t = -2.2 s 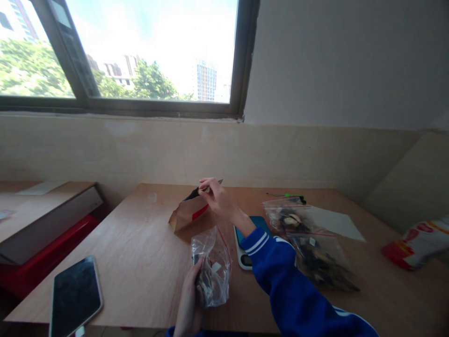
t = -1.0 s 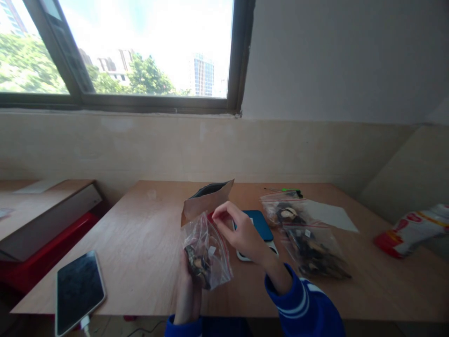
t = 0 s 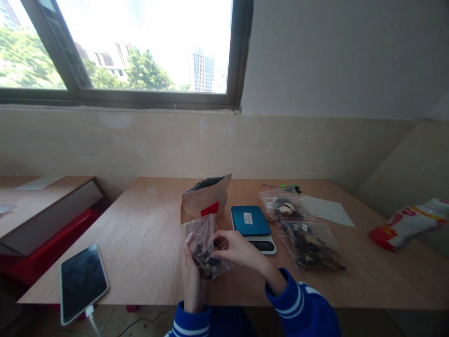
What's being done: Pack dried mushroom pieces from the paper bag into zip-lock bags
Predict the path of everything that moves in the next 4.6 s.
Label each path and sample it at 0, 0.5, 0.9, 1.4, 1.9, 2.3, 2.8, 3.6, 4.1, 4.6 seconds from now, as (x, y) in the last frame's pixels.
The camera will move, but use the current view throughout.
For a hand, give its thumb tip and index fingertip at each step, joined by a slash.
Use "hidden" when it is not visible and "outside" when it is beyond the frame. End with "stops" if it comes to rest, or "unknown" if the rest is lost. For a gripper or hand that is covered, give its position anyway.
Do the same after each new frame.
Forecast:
brown dried mushroom piece: (219, 243) (222, 177) hidden hidden hidden hidden hidden hidden hidden hidden
right hand: (212, 256)/(207, 247) (217, 186)/(217, 176) (212, 190)/(205, 189) (224, 237)/(219, 245) (202, 266)/(195, 247) (204, 275)/(196, 260) (209, 266)/(202, 255) (220, 243)/(221, 240) (212, 252)/(212, 248) (217, 247)/(219, 239)

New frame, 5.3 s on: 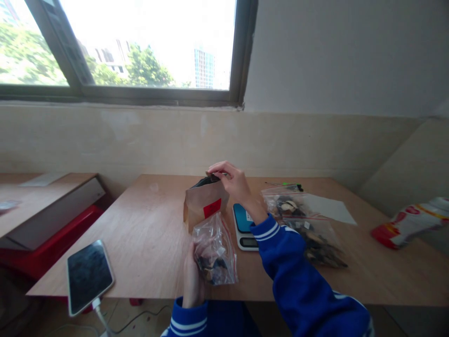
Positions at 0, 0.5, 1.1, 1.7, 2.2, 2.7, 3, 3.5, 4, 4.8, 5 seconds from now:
clear zip-lock bag with white sticker: (215, 251) (215, 251) (214, 251) (209, 248) (204, 247) (207, 247) (210, 248) (211, 249) (207, 245) (209, 248) (212, 249)
dark dried mushroom piece: hidden hidden hidden hidden hidden (219, 257) (225, 233) (215, 179) hidden hidden hidden
left hand: (198, 239)/(206, 236) (199, 239)/(206, 237) (197, 240)/(205, 235) (189, 239)/(199, 234) (186, 240)/(198, 231) (190, 239)/(200, 232) (189, 239)/(201, 235) (189, 238)/(201, 235) (186, 239)/(196, 230) (189, 239)/(201, 232) (191, 239)/(202, 230)
right hand: (217, 172)/(210, 175) (219, 179)/(211, 184) (214, 186)/(210, 189) (224, 242)/(221, 244) (222, 265)/(213, 251) (220, 265)/(212, 263) (228, 227)/(220, 230) (220, 175)/(212, 174) (227, 228)/(226, 229) (208, 271)/(198, 257) (209, 273)/(195, 253)

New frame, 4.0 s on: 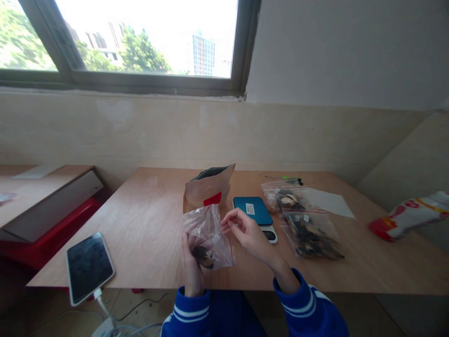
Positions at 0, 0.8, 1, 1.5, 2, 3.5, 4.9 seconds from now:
right hand: (227, 221)/(226, 222) (208, 263)/(198, 250) (209, 265)/(196, 245) (204, 249)/(203, 252) (216, 235)/(214, 231) (211, 253)/(202, 257) (204, 259)/(198, 256)

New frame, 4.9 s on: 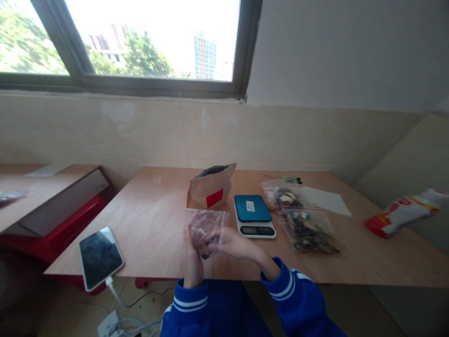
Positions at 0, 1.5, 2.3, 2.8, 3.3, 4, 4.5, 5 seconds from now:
clear zip-lock bag with white sticker: (207, 232) (202, 230) (204, 229) (207, 236) (214, 242) (205, 237) (197, 233) (204, 231)
small dark mushroom piece: hidden (201, 256) (206, 254) (202, 260) (210, 237) (221, 203) hidden hidden
left hand: (187, 225)/(197, 213) (180, 227)/(186, 216) (184, 225)/(190, 214) (187, 227)/(193, 214) (196, 225)/(201, 215) (184, 225)/(191, 220) (174, 227)/(179, 218) (184, 229)/(179, 215)
right hand: (207, 250)/(202, 248) (219, 171)/(215, 170) (223, 222)/(218, 227) (209, 249)/(207, 257) (202, 252)/(191, 246) (223, 202)/(222, 203) (231, 181)/(225, 179) (216, 240)/(215, 220)

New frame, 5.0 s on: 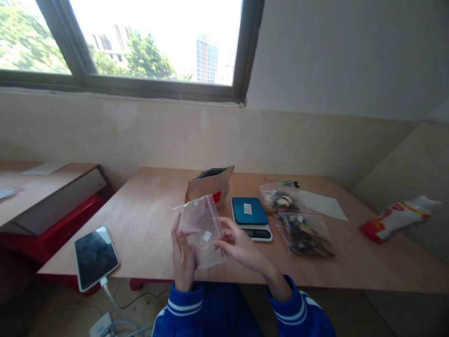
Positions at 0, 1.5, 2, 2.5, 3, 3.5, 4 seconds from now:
clear zip-lock bag with white sticker: (201, 232) (162, 232) (164, 222) stops
clear zip-lock bag of dried slices: (305, 233) (307, 234) (313, 247) (279, 249) (266, 256) (243, 236) (253, 242)
left hand: (181, 230)/(177, 216) (171, 253)/(180, 246) (197, 234)/(200, 230) (243, 244)/(241, 228) (250, 249)/(247, 253) (246, 245)/(240, 252) (249, 246)/(243, 255)
right hand: (213, 242)/(212, 222) (302, 238)/(302, 227) (336, 242)/(341, 236) (295, 237)/(297, 222) (283, 232)/(283, 222) (245, 242)/(241, 236) (260, 237)/(256, 241)

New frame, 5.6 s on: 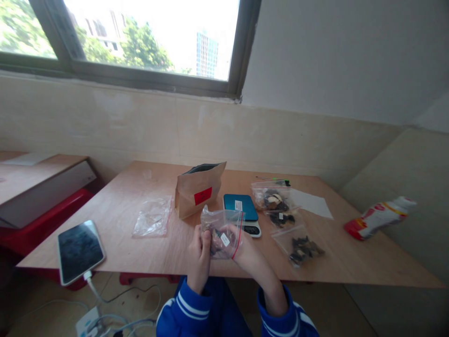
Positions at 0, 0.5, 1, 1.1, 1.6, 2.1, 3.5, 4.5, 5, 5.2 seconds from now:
clear zip-lock bag of dried slices: (222, 233) (211, 228) (205, 227) (203, 226) (204, 227) (203, 224) (179, 225) (186, 224) (190, 223) (193, 222)
large dark-edged mushroom slice: hidden hidden hidden (222, 232) (218, 221) (211, 175) (214, 226) hidden hidden hidden
left hand: (208, 230)/(213, 233) (197, 227)/(205, 230) unknown
right hand: (213, 240)/(216, 238) (211, 239)/(217, 234) (205, 240)/(207, 232) (208, 234)/(210, 230) (218, 215)/(215, 213) (218, 164)/(217, 161) (214, 232)/(208, 222) (205, 168)/(195, 167) (213, 168)/(204, 168) (207, 191)/(203, 197)

